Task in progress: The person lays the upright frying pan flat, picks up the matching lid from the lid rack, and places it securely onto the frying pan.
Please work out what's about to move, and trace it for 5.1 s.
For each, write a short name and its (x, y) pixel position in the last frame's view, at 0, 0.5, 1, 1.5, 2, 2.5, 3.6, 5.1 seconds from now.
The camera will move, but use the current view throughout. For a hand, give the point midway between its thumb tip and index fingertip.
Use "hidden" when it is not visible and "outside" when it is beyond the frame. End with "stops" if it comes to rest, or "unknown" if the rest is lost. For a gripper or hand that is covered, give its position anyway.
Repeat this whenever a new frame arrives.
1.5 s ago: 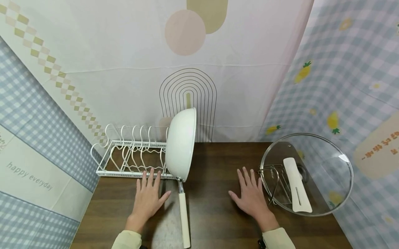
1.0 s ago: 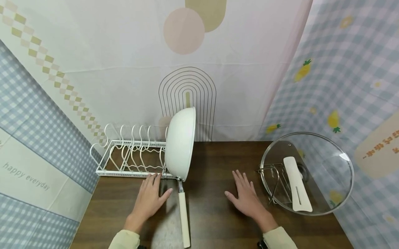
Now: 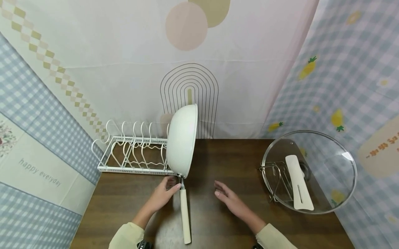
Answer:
left hand: (180, 181) (184, 181) (188, 183) (192, 187) stops
right hand: (216, 186) (212, 186) (205, 191) (201, 199) (197, 204) (194, 208) (179, 220) (184, 218)

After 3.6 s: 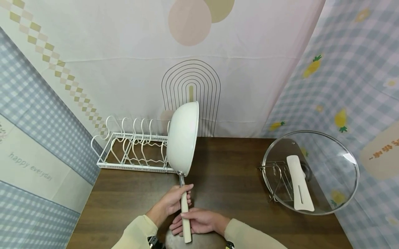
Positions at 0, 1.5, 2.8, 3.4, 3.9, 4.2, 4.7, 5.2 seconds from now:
white frying pan with dark interior: (183, 139) (182, 139) (182, 139) (182, 139) (181, 138) (182, 138) (181, 132) (179, 127)

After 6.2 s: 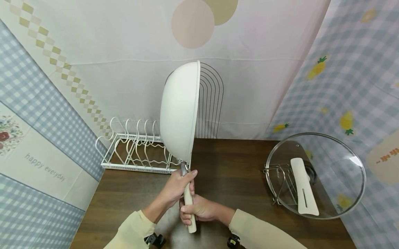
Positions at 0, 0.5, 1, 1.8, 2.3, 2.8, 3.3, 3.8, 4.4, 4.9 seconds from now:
white frying pan with dark interior: (181, 113) (182, 106) (180, 104) (183, 110) (185, 112) (188, 114) (191, 115) (195, 118) (204, 122) (204, 123)
left hand: (196, 177) (202, 173) (206, 168) (210, 170) (210, 170) (212, 168) (212, 168) (211, 172) (213, 175) (212, 176)
right hand: (184, 211) (192, 208) (199, 205) (206, 207) (206, 208) (208, 206) (207, 205) (205, 209) (203, 212) (204, 212)

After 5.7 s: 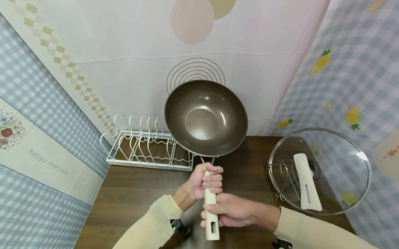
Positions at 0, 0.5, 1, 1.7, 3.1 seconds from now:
white frying pan with dark interior: (206, 119) (210, 118) (212, 120) (212, 123) (219, 128)
left hand: (214, 171) (214, 173) (215, 173) (213, 175) (217, 179)
right hand: (206, 207) (210, 210) (229, 198) (249, 145) unknown

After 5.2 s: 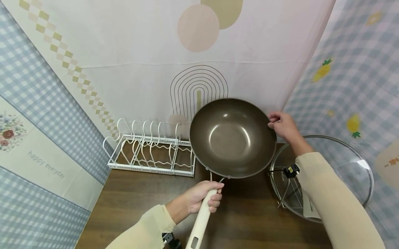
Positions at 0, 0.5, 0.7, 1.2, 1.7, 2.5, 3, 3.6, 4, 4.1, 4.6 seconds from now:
white frying pan with dark interior: hidden (238, 141) (239, 144) (236, 147) (235, 149) (236, 157) (235, 162) (234, 167) (232, 171) (232, 172) (230, 175)

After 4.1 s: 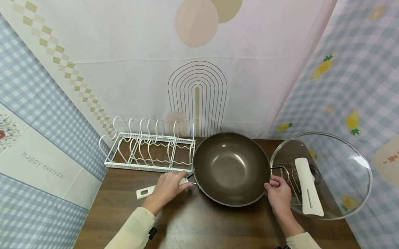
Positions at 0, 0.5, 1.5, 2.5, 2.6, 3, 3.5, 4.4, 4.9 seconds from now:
left hand: (190, 181) (188, 182) (187, 183) (187, 184) (187, 183) (187, 182) (193, 177) (219, 171) (234, 170)
right hand: (269, 180) (266, 185) (264, 188) (264, 187) (264, 187) (265, 187) (267, 178) (289, 168) (301, 167)

